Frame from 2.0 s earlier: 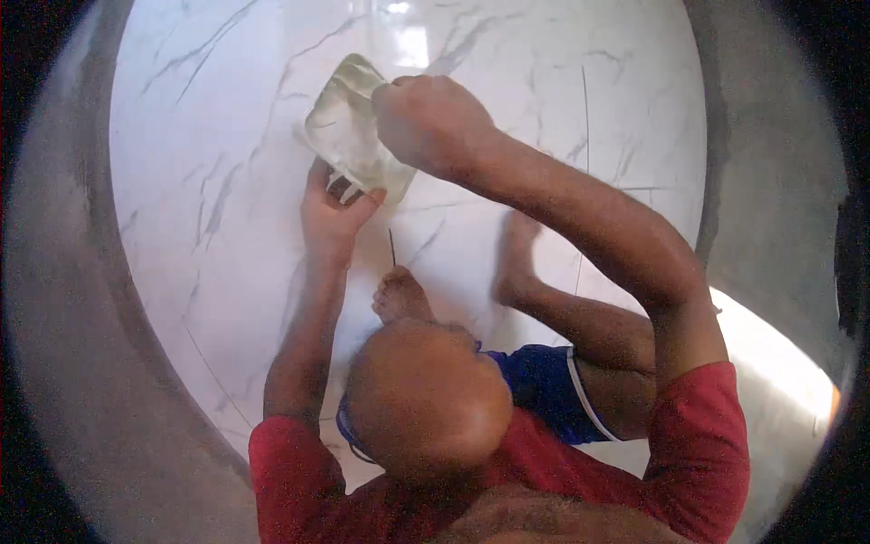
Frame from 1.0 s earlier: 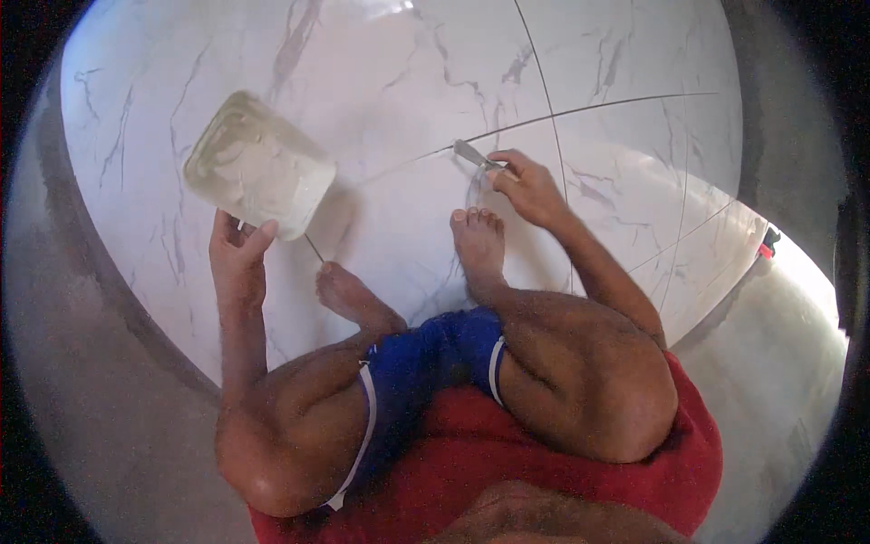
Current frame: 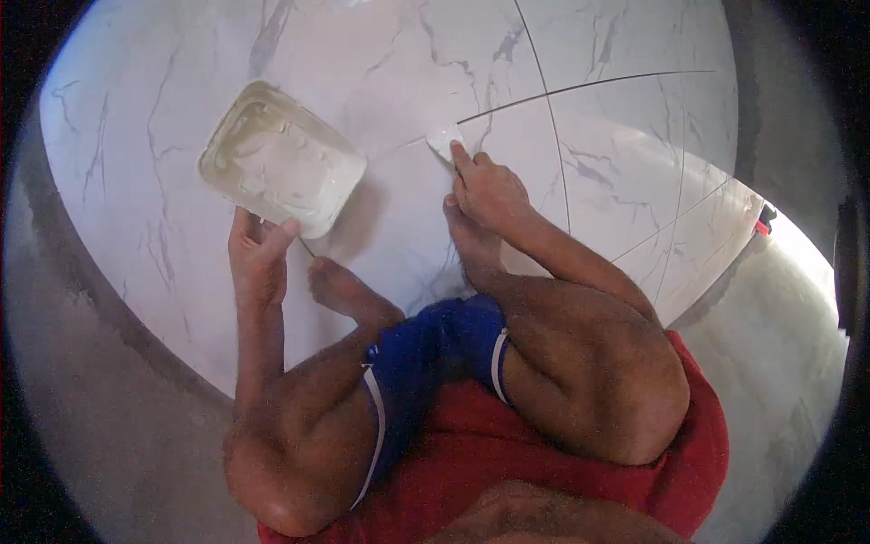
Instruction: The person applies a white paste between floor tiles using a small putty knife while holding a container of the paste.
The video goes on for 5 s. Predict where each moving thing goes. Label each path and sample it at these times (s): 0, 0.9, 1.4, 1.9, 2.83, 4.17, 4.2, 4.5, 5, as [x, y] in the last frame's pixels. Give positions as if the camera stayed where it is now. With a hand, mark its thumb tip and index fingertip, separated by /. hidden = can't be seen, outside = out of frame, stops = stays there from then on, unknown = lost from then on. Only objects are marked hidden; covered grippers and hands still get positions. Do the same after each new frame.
white plastic paste container: [281, 160] [290, 168] [288, 166] [286, 163] [303, 162] [318, 177] [318, 177] [312, 178] [311, 178]
small putty knife: [453, 152] [482, 152] [452, 148] [486, 123] [367, 187] [485, 149] [483, 145] [484, 155] [484, 140]
left hand: [294, 221]/[268, 180] [297, 235]/[272, 189] [295, 231]/[272, 188] [293, 218]/[275, 184] [318, 227]/[288, 180] [321, 238]/[296, 191] [321, 237]/[296, 191] [316, 241]/[291, 196] [318, 236]/[293, 197]
right hand: [460, 181]/[463, 146] [488, 178]/[490, 146] [479, 161]/[456, 141] [495, 151]/[491, 121] [388, 201]/[386, 170] [493, 167]/[496, 139] [490, 166]/[493, 138] [489, 185]/[491, 154] [493, 169]/[493, 141]

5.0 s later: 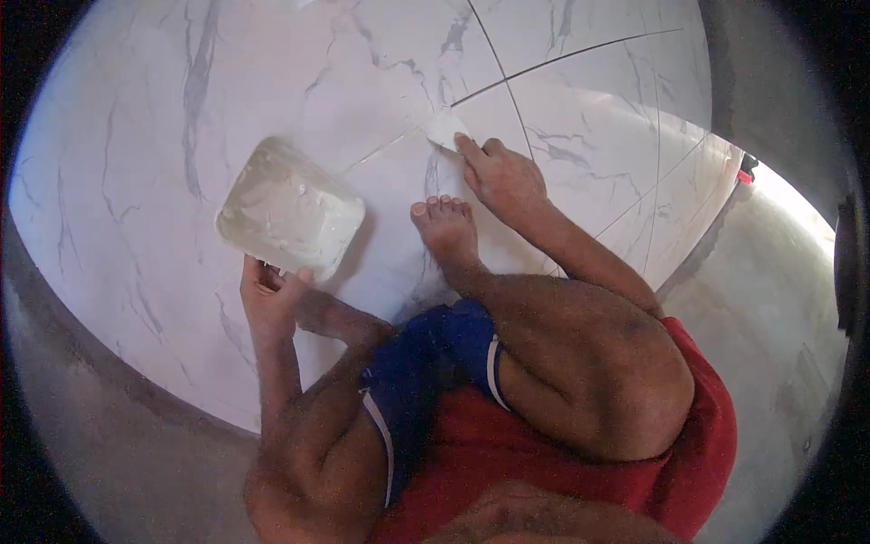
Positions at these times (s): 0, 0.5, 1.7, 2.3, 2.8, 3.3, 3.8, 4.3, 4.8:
white plastic paste container: [290, 209] [298, 201] [305, 202] [308, 196] [310, 200] [329, 211] [346, 226] [311, 215] [307, 216]
small putty knife: [455, 139] [468, 138] [495, 108] [353, 225] [335, 234] [336, 214] [350, 223] [509, 119] [493, 123]
left hand: [309, 267]/[275, 231] [315, 262]/[280, 222] [318, 262]/[287, 223] [331, 262]/[293, 215] [335, 269]/[301, 221] [343, 275]/[312, 225] [348, 282]/[323, 232] [323, 274]/[295, 234] [318, 275]/[291, 237]
right hand: [469, 166]/[465, 137] [475, 167]/[476, 134] [498, 134]/[503, 100] [371, 239]/[362, 213] [345, 230]/[362, 223] [345, 209]/[360, 220] [361, 213]/[371, 225] [516, 141]/[508, 131] [498, 155]/[499, 122]

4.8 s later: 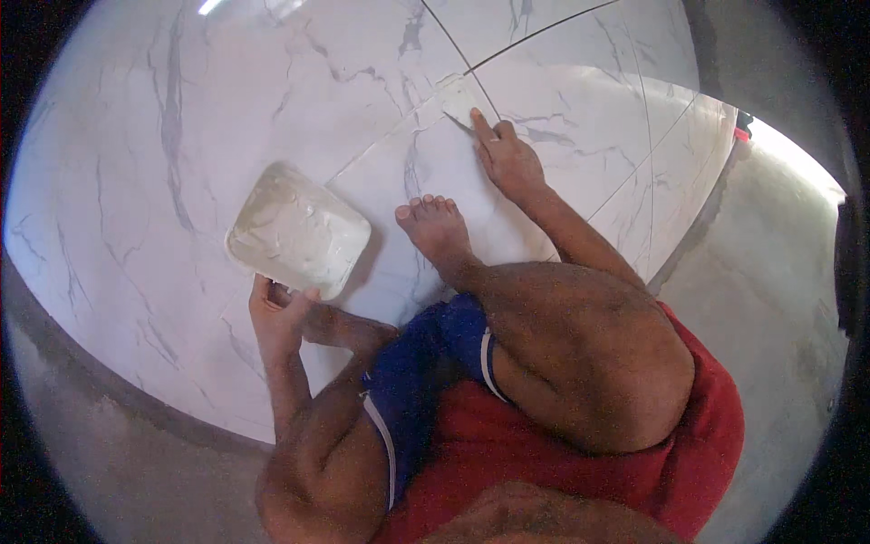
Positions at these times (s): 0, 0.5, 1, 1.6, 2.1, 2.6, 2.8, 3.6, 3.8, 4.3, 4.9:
white plastic paste container: [298, 231] [298, 230] [297, 228] [294, 226] [211, 257] [221, 257] [219, 259] [223, 257] [224, 256] [224, 253] [213, 256]
small putty knife: [470, 116] [474, 113] [488, 110] [489, 111] [349, 189] [487, 92] [498, 77] [454, 146] [429, 138] [486, 69] [387, 156]
left hand: [314, 288]/[285, 254] [312, 285]/[285, 253] [310, 282]/[283, 252] [311, 282]/[283, 252] [235, 303]/[214, 275] [241, 309]/[219, 275] [242, 312]/[219, 279] [244, 312]/[222, 278] [245, 312]/[222, 277] [247, 309]/[224, 275] [237, 305]/[216, 275]
right hand: [480, 146]/[476, 113] [486, 125]/[482, 102] [495, 130]/[494, 99] [502, 131]/[496, 106] [375, 204]/[365, 193] [501, 105]/[491, 91] [508, 88]/[503, 72] [473, 149]/[468, 130] [450, 149]/[436, 137] [493, 83]/[491, 68] [406, 163]/[398, 147]

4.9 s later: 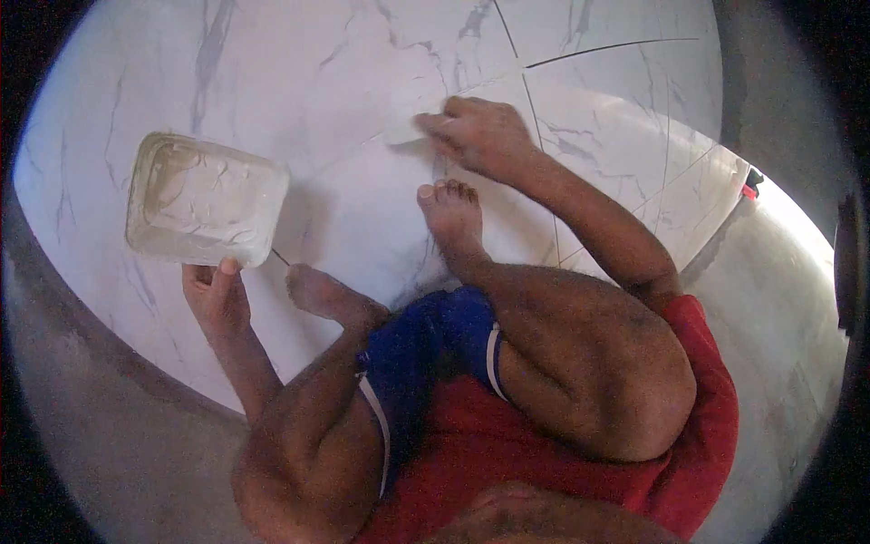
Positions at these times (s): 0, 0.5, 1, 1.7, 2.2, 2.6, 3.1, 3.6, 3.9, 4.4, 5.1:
white plastic paste container: [207, 200] [209, 204] [211, 200] [211, 204] [212, 203] [211, 201] [208, 197] [208, 197] [219, 194] [232, 183] [249, 186]
small putty knife: [420, 131] [466, 100] [383, 106] [549, 67] [545, 97] [527, 67] [483, 107] [388, 150] [566, 94] [290, 203] [294, 232]
left hand: [223, 260]/[205, 223] [226, 265]/[208, 227] [227, 264]/[208, 224] [225, 268]/[208, 228] [224, 266]/[210, 227] [224, 268]/[209, 228] [222, 263]/[204, 222] [226, 262]/[206, 224] [234, 259]/[211, 220] [257, 253]/[215, 208] [277, 260]/[229, 226]
right hand: [439, 142]/[433, 125] [483, 116]/[472, 100] [404, 116]/[396, 101] [552, 80]/[552, 65] [547, 103]/[552, 89] [531, 83]/[536, 68] [491, 124]/[493, 98] [419, 159]/[393, 141] [566, 107]/[561, 86] [308, 212]/[318, 187] [287, 217]/[303, 223]

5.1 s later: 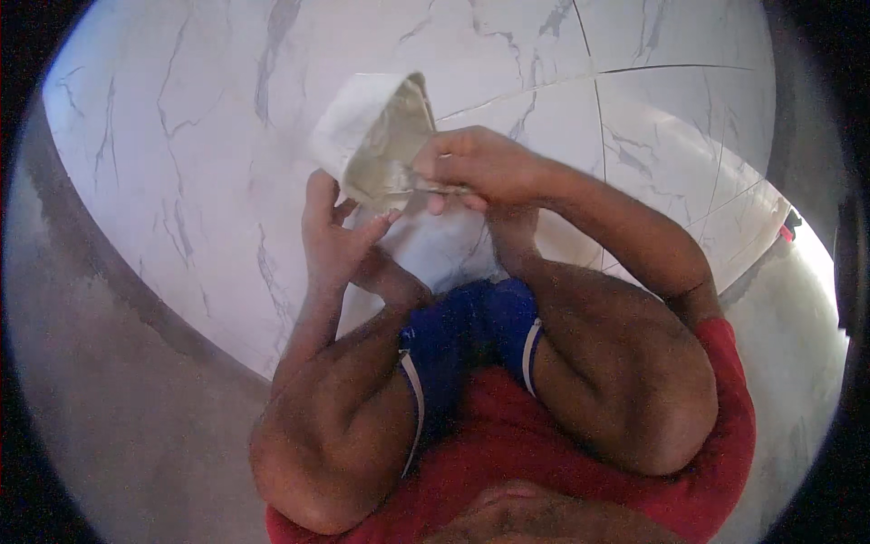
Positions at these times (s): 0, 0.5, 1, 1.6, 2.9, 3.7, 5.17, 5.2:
white plastic paste container: [374, 140] [311, 152] [307, 153] [310, 154] [309, 152] [311, 153] [320, 153] [320, 152]
small putty knife: [421, 185] [511, 129] [508, 122] [442, 133] [463, 144] [571, 98] [549, 112] [547, 111]
left hand: [390, 209]/[347, 172] [343, 207]/[299, 177] [340, 210]/[293, 178] [338, 212]/[295, 179] [339, 206]/[295, 176] [337, 208]/[298, 179] [341, 214]/[303, 177] [341, 214]/[304, 177]
right hand: [422, 171]/[426, 180] [526, 140]/[518, 119] [537, 144]/[516, 119] [472, 154]/[450, 137] [485, 158]/[473, 141] [579, 116]/[571, 98] [551, 126]/[555, 102] [550, 128]/[555, 104]

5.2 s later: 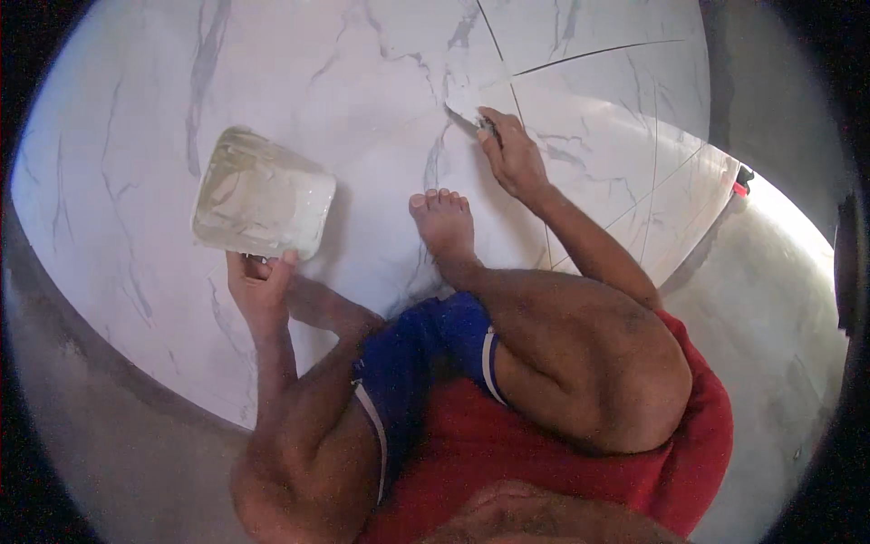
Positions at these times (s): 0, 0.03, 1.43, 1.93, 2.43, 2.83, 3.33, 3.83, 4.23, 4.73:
small putty knife: [477, 122] [475, 122] [510, 109] [492, 143] [511, 101] [491, 120] [478, 148] [440, 127] [547, 82] [410, 151]
right hand: [481, 135]/[482, 112] [480, 138]/[483, 114] [517, 127]/[516, 104] [493, 161]/[496, 137] [524, 111]/[519, 97] [502, 135]/[499, 113] [481, 169]/[482, 143] [452, 135]/[441, 120] [554, 93]/[548, 79] [433, 172]/[418, 142]

